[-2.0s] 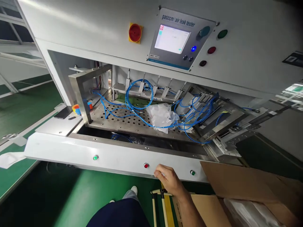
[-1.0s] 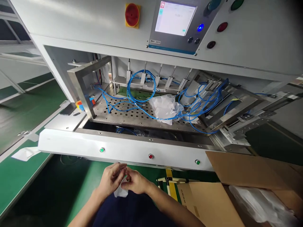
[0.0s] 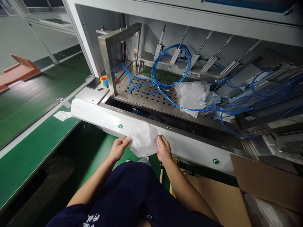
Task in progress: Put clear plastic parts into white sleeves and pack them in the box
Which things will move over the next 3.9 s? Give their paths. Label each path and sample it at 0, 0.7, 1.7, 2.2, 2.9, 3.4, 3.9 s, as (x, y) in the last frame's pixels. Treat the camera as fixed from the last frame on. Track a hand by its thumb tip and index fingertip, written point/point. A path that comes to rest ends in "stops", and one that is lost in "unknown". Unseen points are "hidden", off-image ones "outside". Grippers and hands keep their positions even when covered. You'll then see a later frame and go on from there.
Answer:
white sleeve: (143, 139) (140, 138) (141, 143) (142, 144) (135, 142) (139, 149) (143, 137)
right hand: (157, 135)/(156, 139) (156, 135)/(155, 134) (154, 137)/(153, 137) (157, 138)/(155, 138) (152, 141)/(154, 139) (141, 145)/(139, 148) (146, 146)/(144, 145)

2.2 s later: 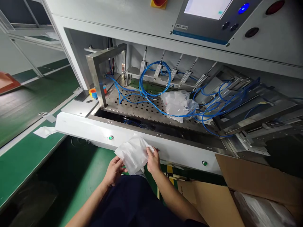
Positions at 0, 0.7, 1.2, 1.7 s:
white sleeve: (134, 154) (126, 153) (131, 160) (134, 147)
left hand: (125, 158)/(126, 155) (122, 155)/(122, 160) (131, 157)/(129, 162) (130, 159)/(124, 145)
right hand: (147, 146)/(146, 146) (143, 150)/(146, 147) (133, 155)/(131, 159) (138, 156)/(136, 155)

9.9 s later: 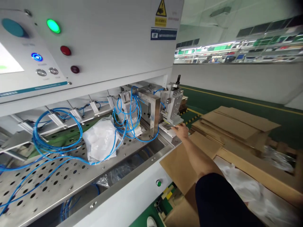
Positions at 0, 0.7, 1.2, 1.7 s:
white sleeve: hidden hidden outside (104, 199)
clear plastic tray part: (174, 129) (166, 144) (111, 216) (118, 201)
right hand: (172, 127)/(174, 127) (168, 147)/(171, 150) outside/(128, 224) (121, 218)/(123, 222)

